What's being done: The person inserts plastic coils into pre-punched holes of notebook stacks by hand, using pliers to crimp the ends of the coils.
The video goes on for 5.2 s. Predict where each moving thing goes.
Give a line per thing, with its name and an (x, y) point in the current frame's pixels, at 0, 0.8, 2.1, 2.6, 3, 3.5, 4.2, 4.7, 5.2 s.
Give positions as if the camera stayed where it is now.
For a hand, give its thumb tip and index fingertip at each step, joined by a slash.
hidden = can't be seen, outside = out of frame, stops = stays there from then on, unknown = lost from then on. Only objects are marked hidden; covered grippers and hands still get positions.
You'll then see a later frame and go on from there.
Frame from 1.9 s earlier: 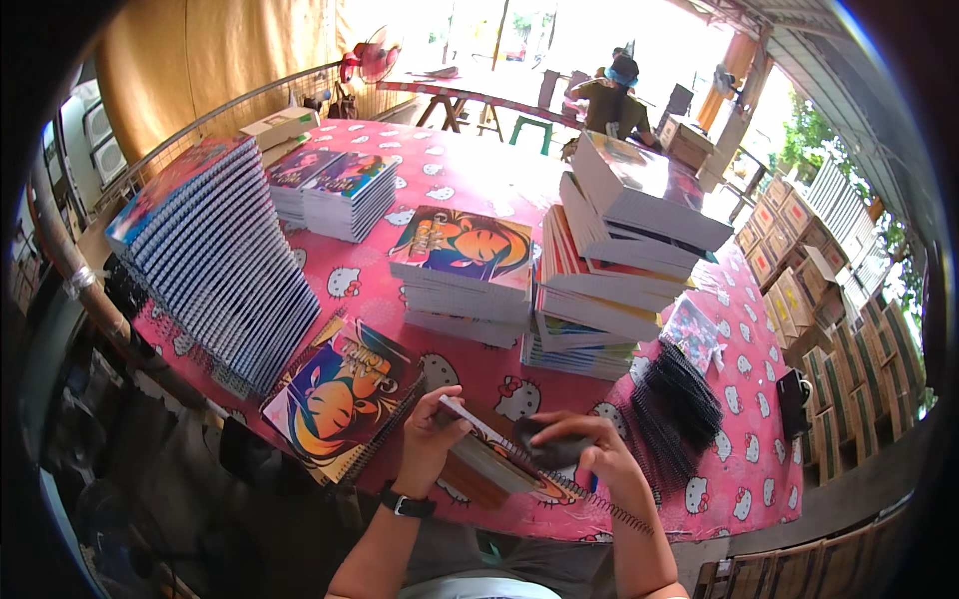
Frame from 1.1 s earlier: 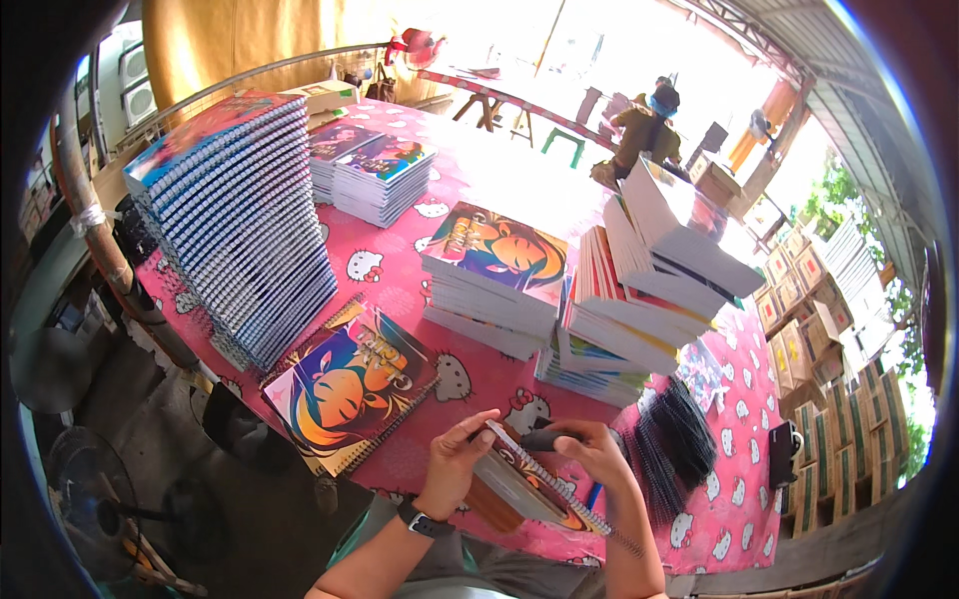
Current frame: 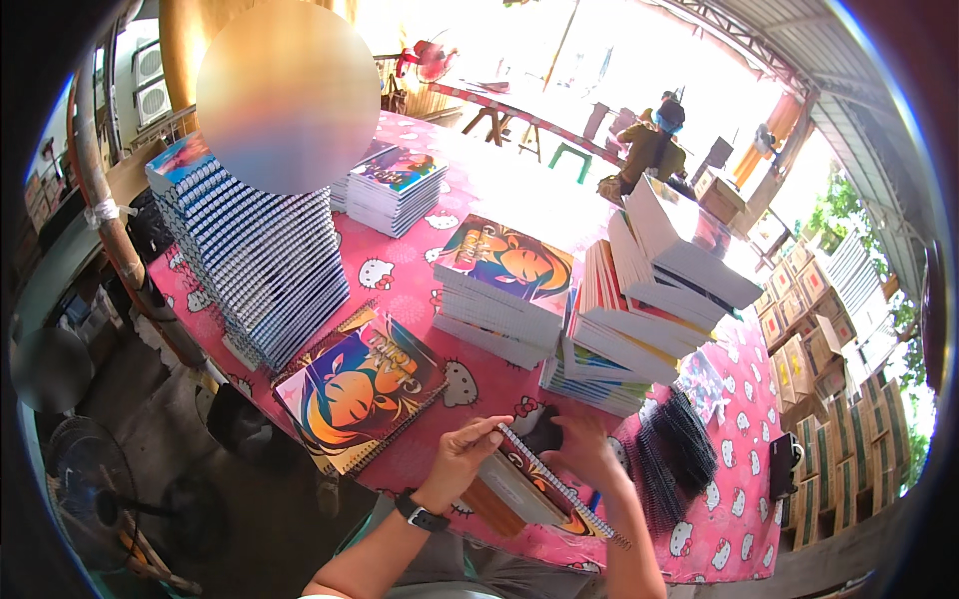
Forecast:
notebook with illustrated girl cover: (542, 487) (570, 505) (355, 383) (363, 381) stops
notebook with illustrated girl cover: (506, 262) (506, 262) (506, 262) (506, 262) (489, 257) (532, 410) (487, 465) (496, 464) (505, 467)
left hand: (502, 437)/(510, 417) (565, 493)/(573, 480) (420, 448)/(431, 386) (450, 252)/(437, 242) (430, 239)/(416, 234) (454, 401)/(439, 379) (465, 427)/(455, 396) (459, 413)/(455, 413) (463, 408)/(458, 391)
right hand: (542, 457)/(557, 422) (564, 497)/(585, 483) (577, 494)/(579, 480) (570, 495)/(576, 485) (568, 493)/(574, 486) (575, 491)/(580, 469) (514, 528)/(518, 501) (622, 469)/(627, 467) (663, 507)/(675, 475)

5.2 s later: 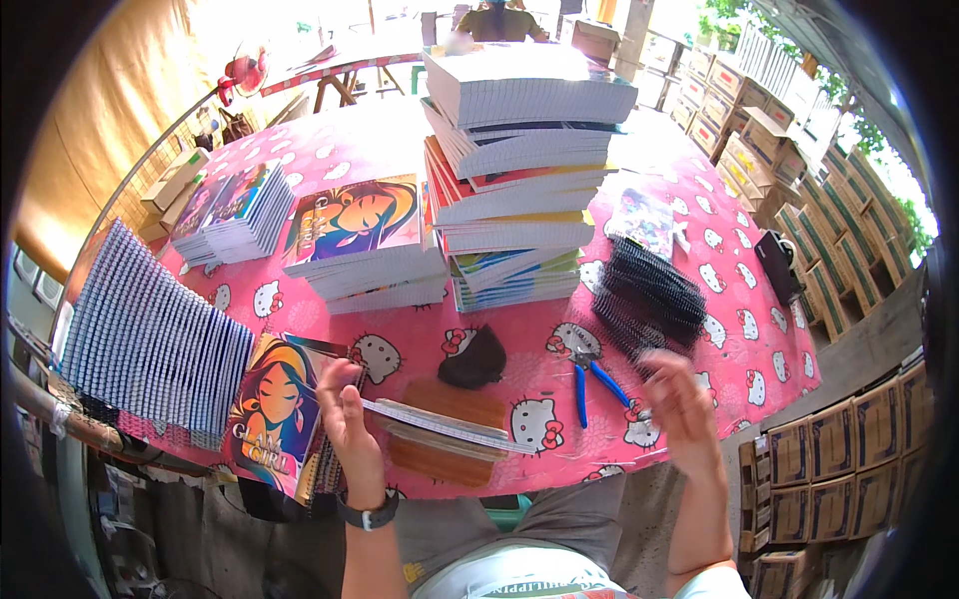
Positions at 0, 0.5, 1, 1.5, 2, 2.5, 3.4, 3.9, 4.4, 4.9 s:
notebook with illustrated girl cover: (439, 427) (430, 422) (427, 431) (432, 422) (445, 422) (443, 412) (452, 418) (467, 427) (487, 412) (487, 410)
black rubber pad: (472, 356) (472, 356) (472, 356) (472, 356) (477, 359) (545, 382) (526, 411) (516, 402) (527, 397) (485, 409)
black plastic spiral coil: (659, 392) (580, 442) (576, 465) (580, 452) (579, 456) (601, 449) (546, 450) (559, 445) (562, 422) (552, 432)
left hand: (363, 389)/(359, 372) (514, 456)/(519, 447) (509, 470)/(510, 466) (531, 462)/(531, 448) (544, 450)/(537, 438) (550, 450)/(543, 428) (504, 449)/(483, 406) (468, 420)/(375, 364) (481, 416)/(368, 365) (481, 418)/(381, 361)
right hand: (654, 391)/(651, 349) (566, 453)/(553, 431) (556, 472)/(534, 459) (554, 460)/(535, 425) (480, 391)/(487, 343) (545, 424)/(540, 383) (555, 429)/(540, 399) (540, 416)/(525, 395) (549, 396)/(532, 385) (527, 412)/(505, 391)

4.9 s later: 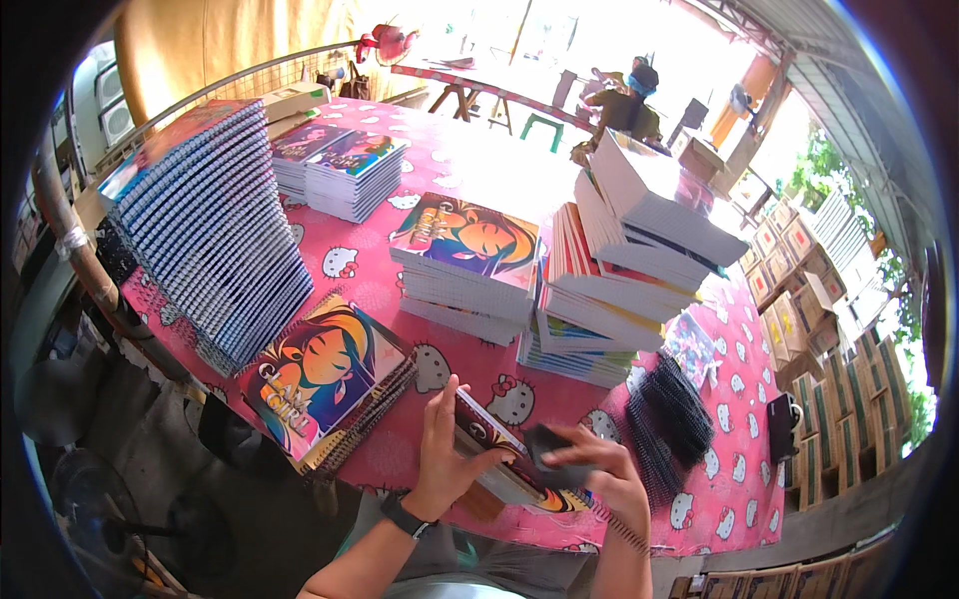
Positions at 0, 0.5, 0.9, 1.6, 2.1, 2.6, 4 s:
notebook with illustrated girl cover: (514, 457) (521, 461) (522, 463) (522, 462) (522, 472) (531, 475) (345, 376)
black rubber pad: (557, 455) (556, 444) (535, 418) (509, 398) (571, 449) stops
black plastic spiral coil: (577, 494) (564, 482) (552, 469) (543, 461) (543, 468) (553, 467) hidden
left hand: (510, 462)/(448, 376) (510, 458)/(455, 378) (508, 456)/(455, 378) (507, 457)/(453, 380) (484, 429)/(486, 399) (544, 467)/(547, 454) (406, 288)/(395, 253)
right hand: (568, 470)/(547, 447) (561, 437)/(545, 429) (542, 426)/(528, 417) (525, 411)/(512, 401) (551, 476)/(562, 418) (543, 481)/(564, 462) (598, 476)/(609, 465)

